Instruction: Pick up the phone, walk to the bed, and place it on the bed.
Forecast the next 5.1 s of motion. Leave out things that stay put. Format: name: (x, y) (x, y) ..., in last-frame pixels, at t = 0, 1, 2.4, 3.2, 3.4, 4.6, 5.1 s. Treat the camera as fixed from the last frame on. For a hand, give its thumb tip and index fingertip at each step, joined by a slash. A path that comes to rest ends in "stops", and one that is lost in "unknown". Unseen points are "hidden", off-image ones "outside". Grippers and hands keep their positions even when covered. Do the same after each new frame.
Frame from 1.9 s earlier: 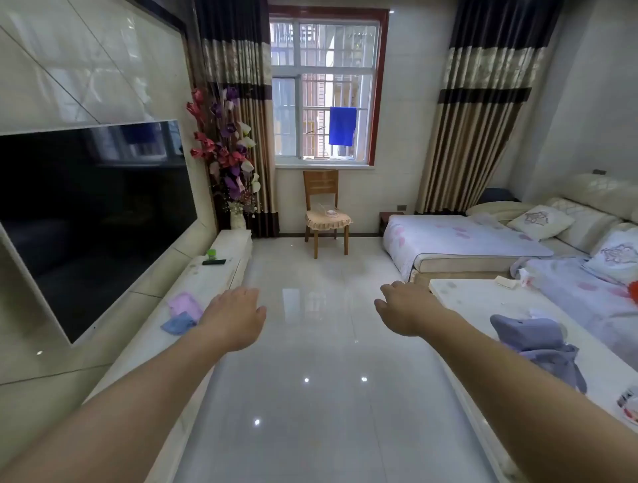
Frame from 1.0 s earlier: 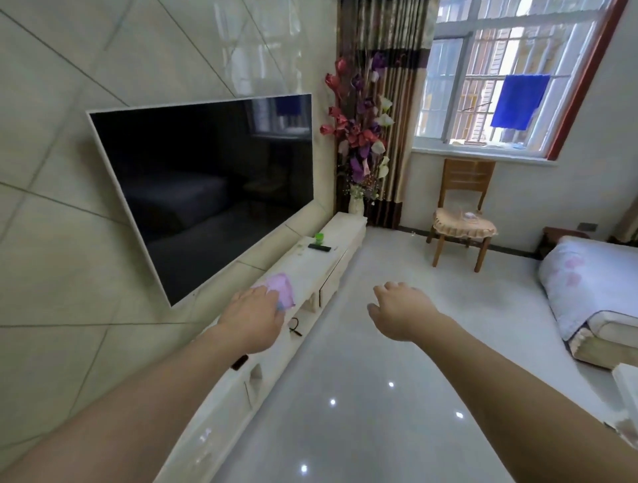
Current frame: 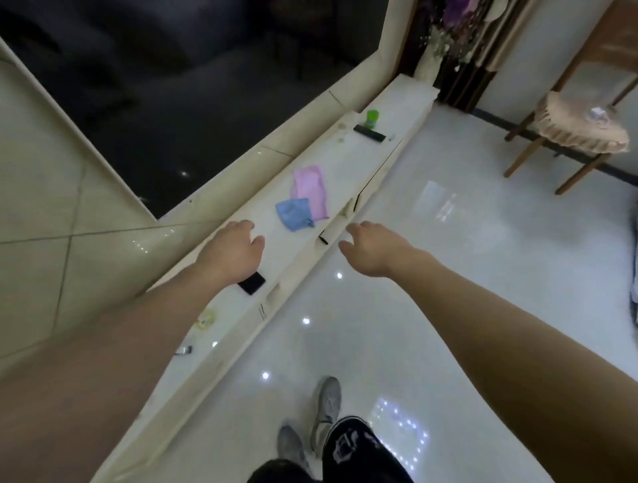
black smartphone: (251, 283) (251, 283) (247, 277) (300, 264) (325, 265) (535, 292) (619, 236)
left hand: (259, 234)/(248, 221) (231, 255)/(232, 257) (234, 275)/(237, 275) (289, 258)/(290, 251) (313, 257)/(316, 250) (537, 272)/(541, 267) (624, 212)/(631, 209)
right hand: (344, 239)/(352, 230) (270, 246)/(276, 245) (257, 267)/(249, 268) (313, 258)/(309, 255) (339, 261)/(336, 258) (569, 297)/(563, 292) outside

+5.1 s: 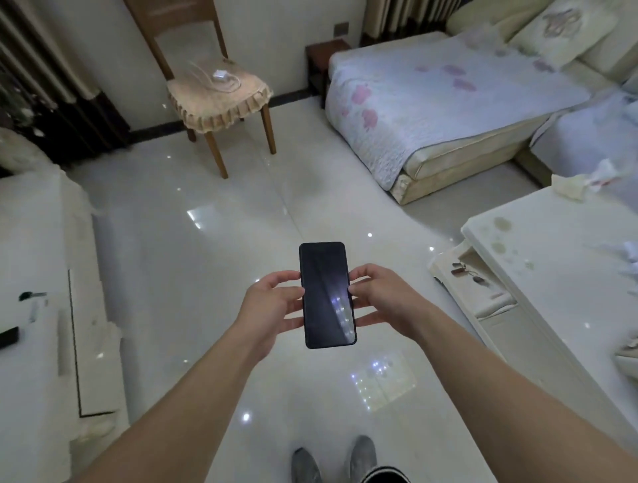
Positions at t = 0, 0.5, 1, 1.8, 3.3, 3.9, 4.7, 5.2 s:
black smartphone: (327, 295) (358, 164) (357, 88) (382, 24) (402, 39) (399, 69) (398, 74) (398, 74)
left hand: (300, 294)/(303, 277) (337, 159)/(339, 150) (341, 83)/(343, 78) (371, 16)/(374, 15) (398, 33)/(402, 33) (397, 62)/(400, 64) (392, 72)/(399, 68) (394, 71)/(398, 67)
right hand: (352, 289)/(345, 283) (378, 160)/(371, 159) (373, 88)/(369, 86) (396, 26)/(392, 26) (409, 42)/(409, 42) (405, 73)/(404, 73) (403, 78)/(405, 71) (403, 78)/(404, 75)

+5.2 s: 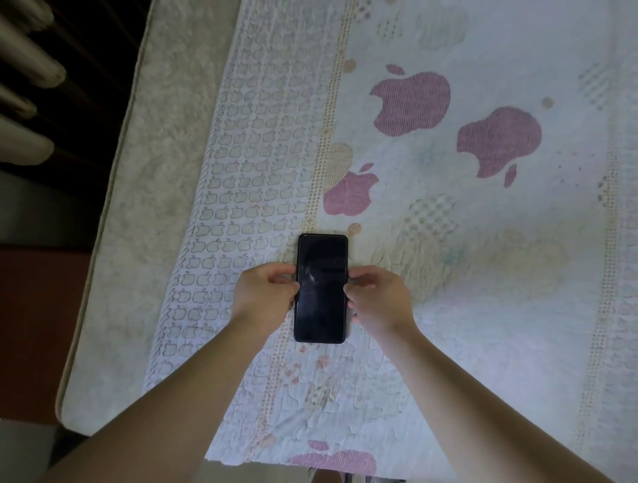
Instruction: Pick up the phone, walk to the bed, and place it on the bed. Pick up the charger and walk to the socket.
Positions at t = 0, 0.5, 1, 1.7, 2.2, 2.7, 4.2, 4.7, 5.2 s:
left hand: (293, 284)/(298, 269) (288, 294)/(278, 276) (192, 441)/(142, 375) unknown
right hand: (352, 287)/(342, 276) (359, 293)/(358, 274) (358, 334)/(368, 258) unknown

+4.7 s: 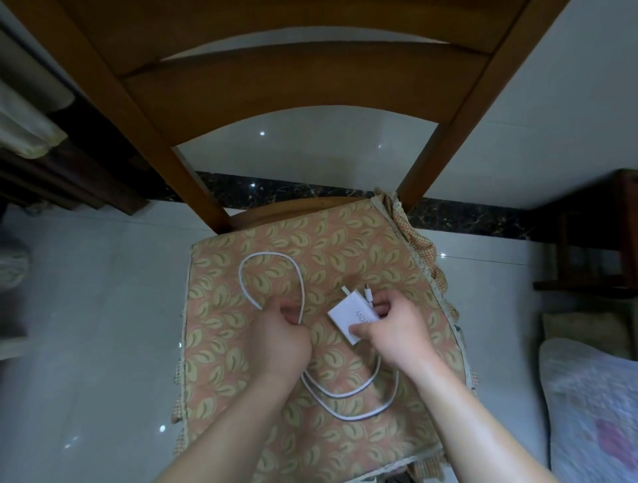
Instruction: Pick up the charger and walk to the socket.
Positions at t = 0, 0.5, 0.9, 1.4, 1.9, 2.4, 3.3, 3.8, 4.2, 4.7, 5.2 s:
white charger with cable: (354, 317) (394, 321) (511, 330) outside outside outside outside outside outside stops
left hand: (299, 327)/(302, 307) (332, 326)/(343, 307) (440, 321)/(457, 303) outside outside outside outside outside outside outside outside
right hand: (349, 330)/(369, 304) (393, 341)/(409, 317) (517, 353)/(530, 329) outside outside outside outside outside outside outside outside

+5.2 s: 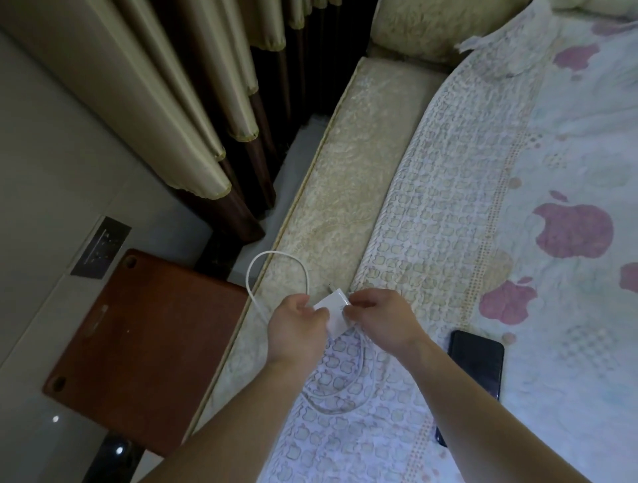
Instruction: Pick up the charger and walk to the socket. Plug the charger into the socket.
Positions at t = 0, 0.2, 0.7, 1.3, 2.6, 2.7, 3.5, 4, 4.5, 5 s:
white charger with cable: (334, 313) (334, 313) (313, 296) (244, 298) (109, 276) (112, 275) (117, 269) (113, 264) stops
left hand: (324, 310)/(313, 298) (332, 317)/(329, 323) (328, 296)/(304, 285) (248, 308)/(239, 288) (105, 277)/(118, 267) (109, 276)/(121, 266) (115, 269)/(127, 263) (108, 265)/(127, 260) (110, 266)/(126, 262) (114, 263)/(118, 258)
right hand: (348, 310)/(344, 301) (352, 308)/(340, 301) (333, 301)/(325, 284) (253, 302)/(246, 289) (117, 284)/(112, 272) (119, 282)/(115, 270) (126, 274)/(126, 264) (123, 267)/(123, 258) (126, 266)/(126, 259) (119, 265)/(120, 256)

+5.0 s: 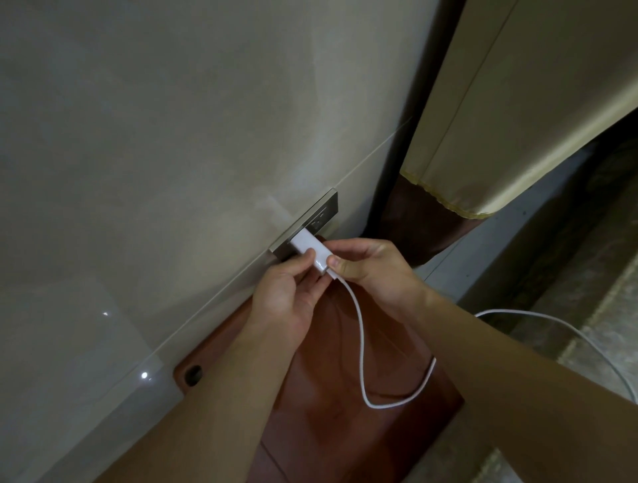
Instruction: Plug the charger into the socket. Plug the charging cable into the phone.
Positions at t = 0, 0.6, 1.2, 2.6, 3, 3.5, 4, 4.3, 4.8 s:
white charger with cable: (312, 250) (312, 250) (310, 250) (439, 348) outside (573, 399) (612, 431) outside hidden
left hand: (318, 254)/(322, 249) (319, 254)/(323, 250) (319, 255)/(324, 250) outside/(619, 449) outside outside outside outside outside
right hand: (328, 262)/(323, 247) (325, 262)/(324, 251) (325, 261)/(324, 249) outside outside outside outside outside outside

